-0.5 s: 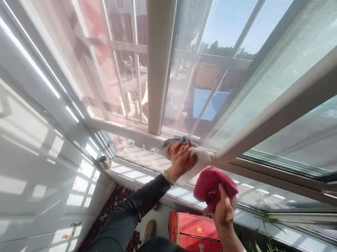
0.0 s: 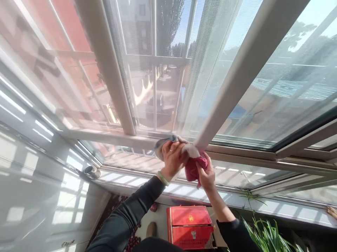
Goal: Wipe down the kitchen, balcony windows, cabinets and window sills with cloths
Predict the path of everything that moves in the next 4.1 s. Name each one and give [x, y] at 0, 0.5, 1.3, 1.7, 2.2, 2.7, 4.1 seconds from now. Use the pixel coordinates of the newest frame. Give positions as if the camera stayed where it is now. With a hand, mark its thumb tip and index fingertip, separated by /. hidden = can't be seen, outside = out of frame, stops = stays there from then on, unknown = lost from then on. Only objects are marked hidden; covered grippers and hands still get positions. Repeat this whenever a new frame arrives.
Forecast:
light grey cloth with blue trim: [171, 146] [161, 144] [154, 142] [149, 141] stops
pink cloth: [195, 167] [181, 172] [211, 150] [230, 148] [238, 148] [291, 166] [279, 170]
left hand: [184, 151]/[185, 144] [174, 153]/[172, 143] unknown
right hand: [196, 161]/[200, 153] [181, 167]/[187, 155] [204, 156]/[206, 150] [229, 155]/[226, 147] [240, 154]/[233, 145] [282, 170]/[286, 161] [271, 166]/[272, 159]

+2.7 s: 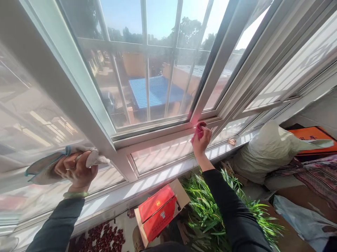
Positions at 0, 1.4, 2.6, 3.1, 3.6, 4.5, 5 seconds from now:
light grey cloth with blue trim: [55, 165] [61, 167] [92, 230] outside [84, 233] [75, 220] [70, 228]
pink cloth: [200, 130] [190, 138] [144, 201] [122, 218] [94, 215] [86, 218] [80, 225]
left hand: [101, 157]/[89, 155] [101, 158]/[92, 157] [71, 234]/[94, 217] outside/[81, 237] outside outside [19, 242]/outside
right hand: [197, 135]/[197, 128] [186, 137]/[185, 131] [146, 194]/[144, 193] [122, 207]/[121, 208] [89, 232]/[91, 222] [88, 231]/[76, 230] [85, 232]/[74, 240]

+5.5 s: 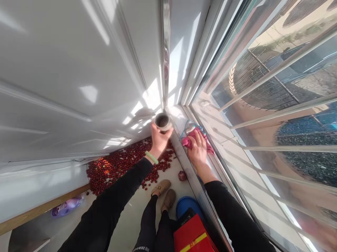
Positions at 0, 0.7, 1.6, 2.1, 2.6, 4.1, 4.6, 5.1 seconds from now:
light grey cloth with blue trim: [190, 130] [178, 115] [178, 113] [160, 124] [172, 121] [189, 110] [196, 136] [218, 181]
pink cloth: [196, 141] [189, 126] [186, 120] [169, 125] [179, 117] [190, 117] [201, 146] [228, 198]
steel tumbler: [165, 124] [143, 164] [143, 162] [145, 161] [142, 162] hidden [179, 103] [181, 102]
right hand: [189, 144]/[187, 135] [181, 128]/[179, 120] [179, 124]/[178, 115] [169, 127]/[164, 123] [178, 121]/[173, 118] [177, 123]/[177, 115] [190, 150]/[190, 140] [217, 199]/[215, 186]

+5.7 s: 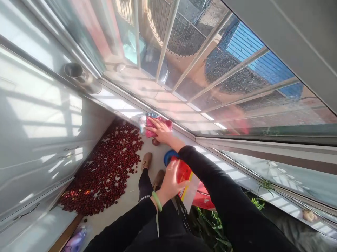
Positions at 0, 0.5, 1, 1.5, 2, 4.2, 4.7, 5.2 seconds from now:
light grey cloth with blue trim: [145, 121] [194, 151] [172, 137] [177, 134] [201, 146] [264, 176] [247, 165] [237, 158]
pink cloth: [157, 127] [205, 157] [182, 142] [194, 141] [206, 154] [250, 183] [240, 176] hidden
red cardboard box: [193, 185] [202, 188] [201, 187] [202, 189] [202, 187] [213, 192] stops
left hand: [185, 179]/[177, 161] [194, 194]/[192, 174] [190, 189]/[193, 172] [189, 187]/[193, 172] [188, 186]/[190, 171] [205, 184]/[201, 169] unknown
right hand: [155, 135]/[145, 128] [202, 161]/[191, 156] [181, 148]/[174, 143] [186, 146]/[179, 141] [203, 157]/[197, 150] [253, 179]/[254, 174] [253, 173]/[238, 170] unknown

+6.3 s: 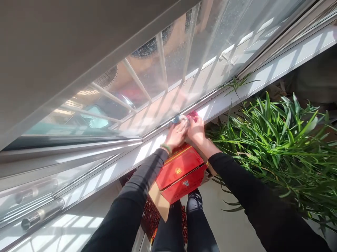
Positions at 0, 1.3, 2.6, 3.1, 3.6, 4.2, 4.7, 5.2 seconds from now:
light grey cloth with blue trim: [179, 120] [165, 128] [190, 110] [232, 81] [234, 80] [227, 86] [230, 84] [229, 86]
pink cloth: [193, 117] [182, 125] [207, 106] [229, 94] [252, 80] [247, 81] [250, 78] [247, 77]
left hand: [185, 134]/[190, 126] [172, 143]/[177, 134] [198, 125]/[202, 115] [237, 98]/[240, 91] [240, 98]/[241, 91] [238, 104]/[241, 91] [243, 100]/[242, 88] [244, 99]/[242, 88]
right hand: [189, 125]/[188, 117] [176, 139]/[173, 126] [202, 116]/[198, 107] unknown

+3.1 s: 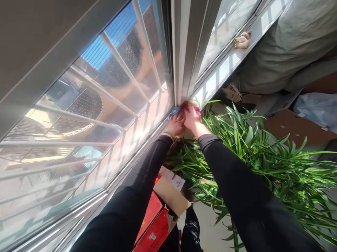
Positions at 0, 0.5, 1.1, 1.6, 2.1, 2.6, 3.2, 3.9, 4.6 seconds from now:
light grey cloth with blue trim: [176, 112] [177, 111] [174, 117] [174, 116] [174, 118] [173, 119] [189, 107] [212, 80] [174, 116]
pink cloth: [178, 123] [193, 107] [189, 108] [189, 107] [187, 107] [186, 108] [198, 93] [221, 69] [221, 79]
left hand: [185, 126]/[187, 117] [188, 126]/[188, 117] [189, 130]/[188, 117] [190, 126]/[188, 115] [191, 124]/[187, 115] [192, 126]/[189, 114] [206, 108]/[198, 101] [227, 79]/[226, 75] [180, 108]/[172, 116]

